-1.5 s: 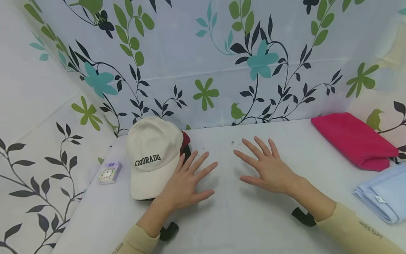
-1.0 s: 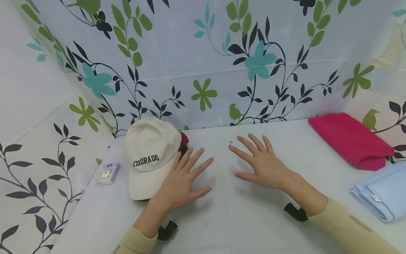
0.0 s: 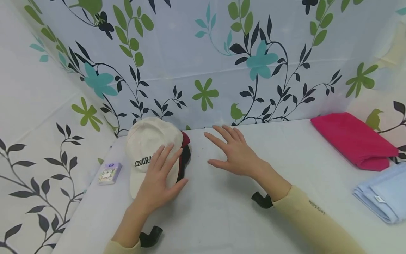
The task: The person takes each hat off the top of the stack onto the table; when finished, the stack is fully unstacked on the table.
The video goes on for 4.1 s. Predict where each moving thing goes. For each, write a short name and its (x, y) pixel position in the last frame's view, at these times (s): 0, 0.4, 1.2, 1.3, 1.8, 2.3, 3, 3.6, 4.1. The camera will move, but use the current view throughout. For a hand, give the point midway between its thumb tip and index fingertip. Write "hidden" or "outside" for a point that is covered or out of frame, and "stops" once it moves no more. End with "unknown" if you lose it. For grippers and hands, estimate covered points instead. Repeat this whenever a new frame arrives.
white COLORADO cap: (153, 157) (153, 157) (153, 157) (153, 157) (153, 157) (152, 158) (152, 158) (152, 153) (163, 143)
left hand: (181, 164) (163, 164) (133, 169) (131, 170) (128, 172) (131, 171) (132, 173) (131, 168) (142, 157)
right hand: (204, 148) (190, 144) (163, 136) (161, 135) (154, 133) (154, 133) (157, 133) (160, 126) (175, 115)

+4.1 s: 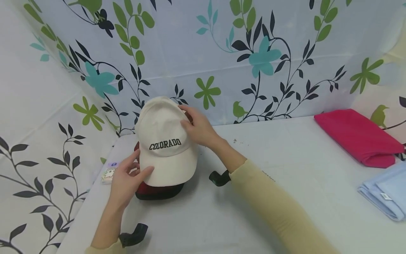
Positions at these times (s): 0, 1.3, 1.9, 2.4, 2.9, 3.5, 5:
white COLORADO cap: (165, 142) (201, 129) (214, 133) (219, 141) (222, 149) (220, 155) (220, 154)
left hand: (144, 156) (180, 143) (192, 146) (197, 155) (202, 161) (200, 168) (193, 165)
right hand: (177, 114) (214, 103) (226, 108) (230, 118) (233, 125) (230, 131) (217, 150)

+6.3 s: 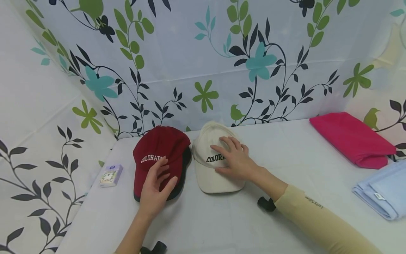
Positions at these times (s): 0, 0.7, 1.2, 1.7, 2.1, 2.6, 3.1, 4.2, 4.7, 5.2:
white COLORADO cap: (218, 156) (217, 155) (216, 153) (215, 151) stops
left hand: (168, 169) (161, 168) (153, 166) (138, 164) (135, 164) (135, 168) stops

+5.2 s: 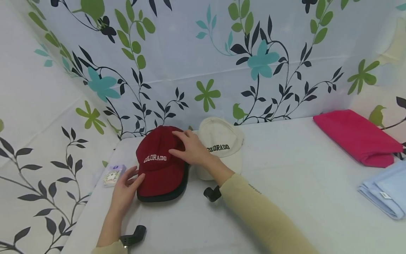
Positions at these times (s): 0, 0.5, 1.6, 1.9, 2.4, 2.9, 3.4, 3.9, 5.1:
red COLORADO cap: (160, 160) (160, 160) (159, 159) (160, 157) (158, 152) (162, 148) (170, 145) (184, 139) (212, 133)
left hand: (138, 169) (139, 171) (135, 168) (135, 167) (134, 163) (137, 159) (146, 157) (159, 150) (187, 144)
right hand: (169, 141) (168, 141) (169, 140) (170, 139) (168, 134) (174, 129) (184, 126) (198, 120) (225, 115)

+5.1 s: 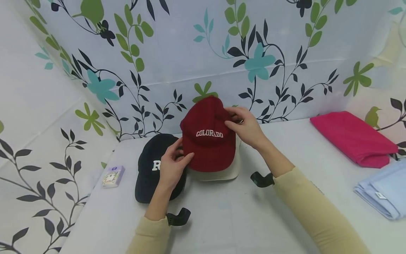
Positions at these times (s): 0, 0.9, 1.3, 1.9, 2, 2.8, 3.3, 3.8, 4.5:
red COLORADO cap: (209, 134) (232, 129) (243, 129) (257, 132) (260, 133) (268, 142) (267, 146) (267, 150) (267, 150)
left hand: (185, 145) (210, 141) (220, 141) (235, 144) (237, 145) (247, 154) (248, 157) (249, 163) (248, 160)
right hand: (222, 116) (245, 110) (255, 109) (268, 112) (271, 113) (278, 123) (275, 127) (274, 131) (272, 127)

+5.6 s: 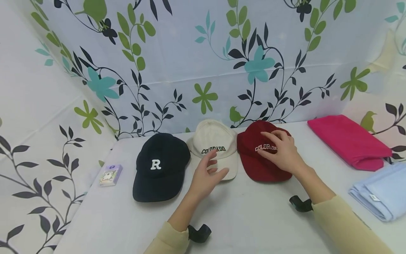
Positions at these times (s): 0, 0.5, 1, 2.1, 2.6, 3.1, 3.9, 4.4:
left hand: (219, 159) (195, 165) (172, 170) (140, 175) (137, 179) (137, 181) unknown
right hand: (258, 142) (258, 150) (258, 151) (259, 147) (259, 146) (256, 144) (204, 143) (180, 143)

